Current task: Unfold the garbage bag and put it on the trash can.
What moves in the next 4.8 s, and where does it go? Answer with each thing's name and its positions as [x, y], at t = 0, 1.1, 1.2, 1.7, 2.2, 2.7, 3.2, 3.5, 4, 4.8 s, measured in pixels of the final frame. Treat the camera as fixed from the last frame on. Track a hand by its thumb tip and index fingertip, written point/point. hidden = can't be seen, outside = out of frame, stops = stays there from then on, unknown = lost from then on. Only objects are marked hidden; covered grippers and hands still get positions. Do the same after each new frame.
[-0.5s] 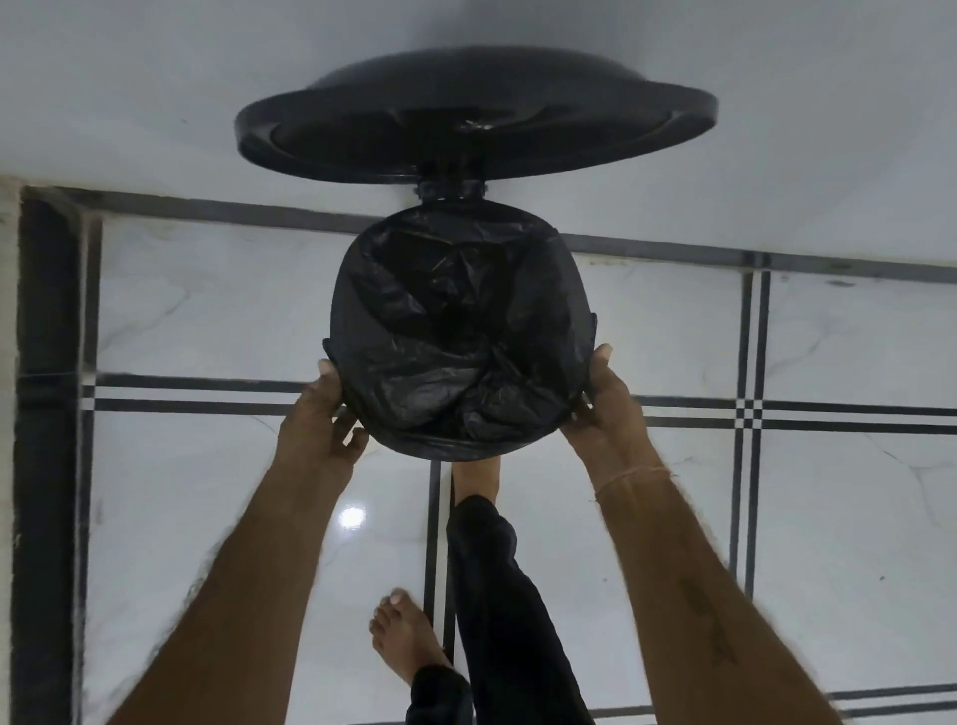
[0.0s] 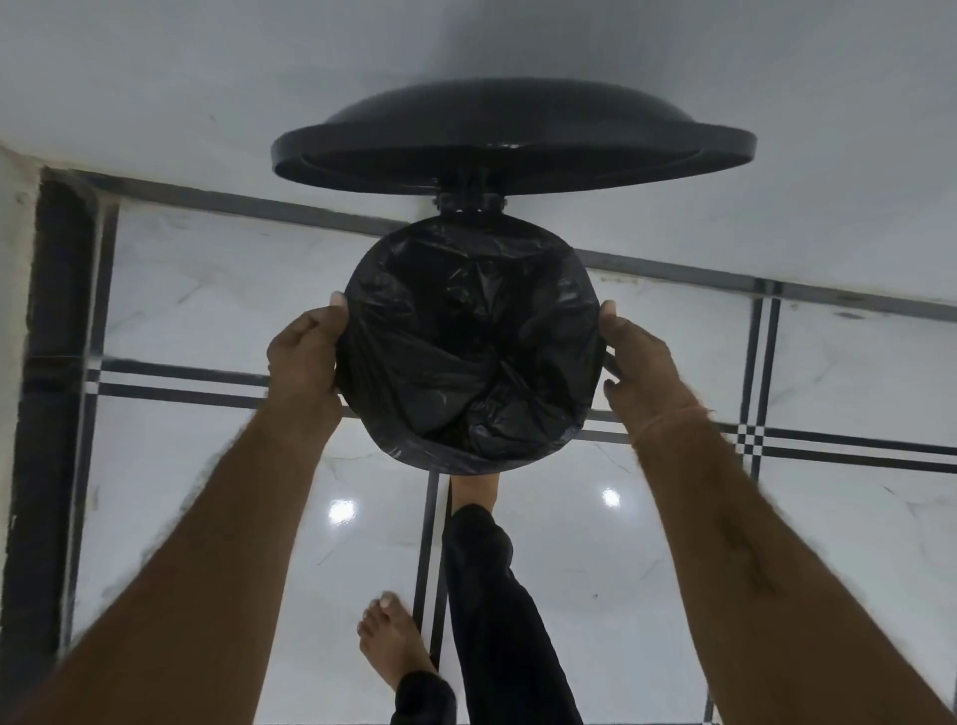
left hand: [348, 295]/[354, 321] [395, 230]/[394, 244] [401, 226]/[400, 246] [356, 274]/[368, 246] [356, 274]/[362, 249] [359, 274]/[367, 247] [359, 274]/[368, 250] [364, 274]/[373, 251] [378, 255]/[385, 239] [328, 257]/[350, 294]
right hand: [602, 302]/[586, 318] [547, 224]/[546, 242] [541, 226]/[542, 242] [401, 366]/[407, 320] [421, 334]/[446, 332] [451, 352]/[449, 362] [412, 351]/[416, 349] [451, 289]/[458, 287] [558, 228]/[557, 236] [608, 259]/[589, 291]

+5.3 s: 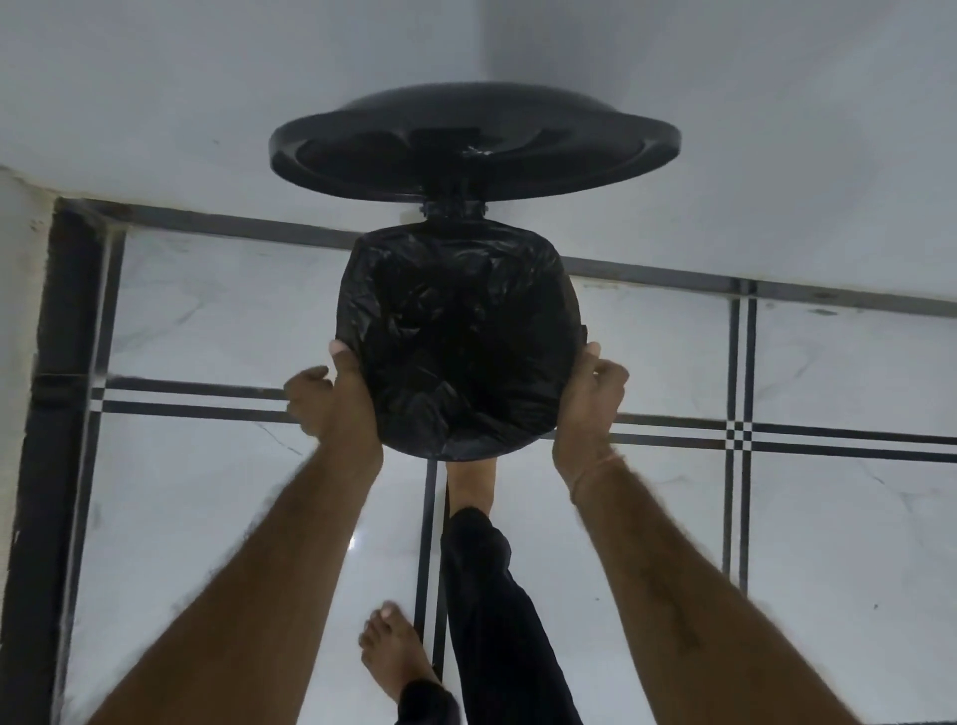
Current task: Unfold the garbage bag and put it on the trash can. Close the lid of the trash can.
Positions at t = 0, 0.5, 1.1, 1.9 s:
black garbage bag: [459, 339] [459, 341] [459, 340] [465, 360]
left hand: [329, 342]/[333, 367] [365, 408]/[397, 406] [377, 428]/[390, 424] [233, 59]/[247, 115]
right hand: [595, 343]/[575, 362] [577, 406]/[533, 400] [543, 421]/[515, 424] [693, 68]/[638, 108]

